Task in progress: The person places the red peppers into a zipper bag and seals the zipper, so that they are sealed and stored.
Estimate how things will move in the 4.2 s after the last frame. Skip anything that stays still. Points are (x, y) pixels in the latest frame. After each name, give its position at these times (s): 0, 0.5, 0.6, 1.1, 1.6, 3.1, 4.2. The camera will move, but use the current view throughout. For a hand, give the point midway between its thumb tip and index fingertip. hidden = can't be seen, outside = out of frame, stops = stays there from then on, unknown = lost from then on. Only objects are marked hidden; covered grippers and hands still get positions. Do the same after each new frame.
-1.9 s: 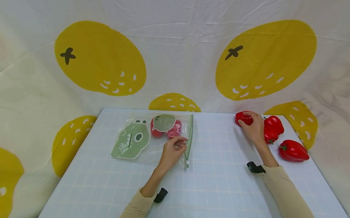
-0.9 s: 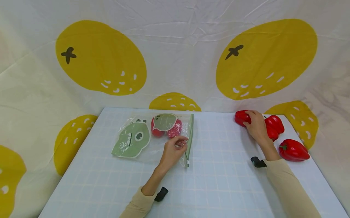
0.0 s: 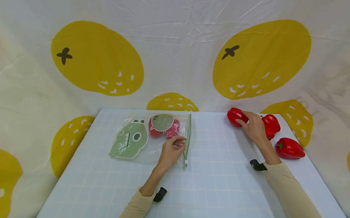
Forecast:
red bell pepper: (237, 117) (235, 118) (234, 118) (230, 118) (221, 120) (194, 130) (182, 135)
right hand: (241, 116) (240, 116) (240, 116) (237, 117) (227, 119) (198, 129) (187, 134)

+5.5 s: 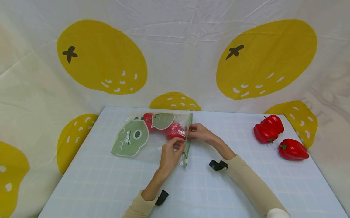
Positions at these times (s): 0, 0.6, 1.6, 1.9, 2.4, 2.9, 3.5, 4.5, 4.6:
right hand: (183, 132) (179, 133) (190, 132) (195, 131) (204, 129) (216, 126) (237, 123) (262, 133) (263, 134)

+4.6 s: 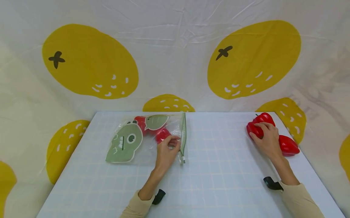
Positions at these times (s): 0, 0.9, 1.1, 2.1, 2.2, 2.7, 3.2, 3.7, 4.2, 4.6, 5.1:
red bell pepper: (257, 131) (255, 131) (253, 130) (233, 125) (230, 125) (219, 122) (207, 122) (197, 125) (188, 127) (182, 127) (178, 127)
right hand: (255, 131) (257, 132) (255, 131) (237, 124) (235, 123) (225, 120) (214, 120) (203, 122) (193, 124) (186, 124) (183, 126)

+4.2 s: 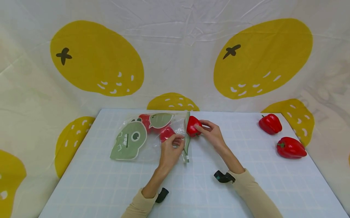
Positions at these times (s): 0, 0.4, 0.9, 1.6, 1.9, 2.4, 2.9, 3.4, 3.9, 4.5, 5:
red bell pepper: (193, 126) (187, 127) (182, 126) (176, 128) (173, 128) (170, 129) (166, 129) stops
right hand: (197, 124) (191, 124) (187, 125) (183, 127) (182, 128) (181, 129) (177, 128) (177, 127) (183, 127) (190, 129) (199, 129)

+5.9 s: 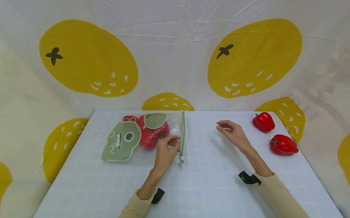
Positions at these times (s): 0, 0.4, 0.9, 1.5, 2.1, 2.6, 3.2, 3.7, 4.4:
red bell pepper: (284, 145) (284, 145) (284, 145) (284, 145) (284, 145) (284, 144) (284, 145) (277, 143) (262, 138)
right hand: (218, 126) (231, 126) (249, 127) (271, 132) (281, 142) (281, 145) (284, 144) (280, 142) (268, 134)

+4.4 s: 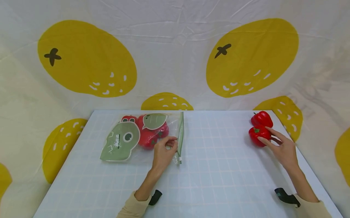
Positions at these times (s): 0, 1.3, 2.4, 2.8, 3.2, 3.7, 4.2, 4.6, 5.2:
red bell pepper: (260, 136) (227, 128) (201, 128) (193, 128) (185, 128) (178, 127) (174, 127) (172, 129) (169, 131)
right hand: (266, 133) (234, 124) (208, 121) (199, 122) (191, 122) (183, 120) (181, 122) (178, 123) (175, 127)

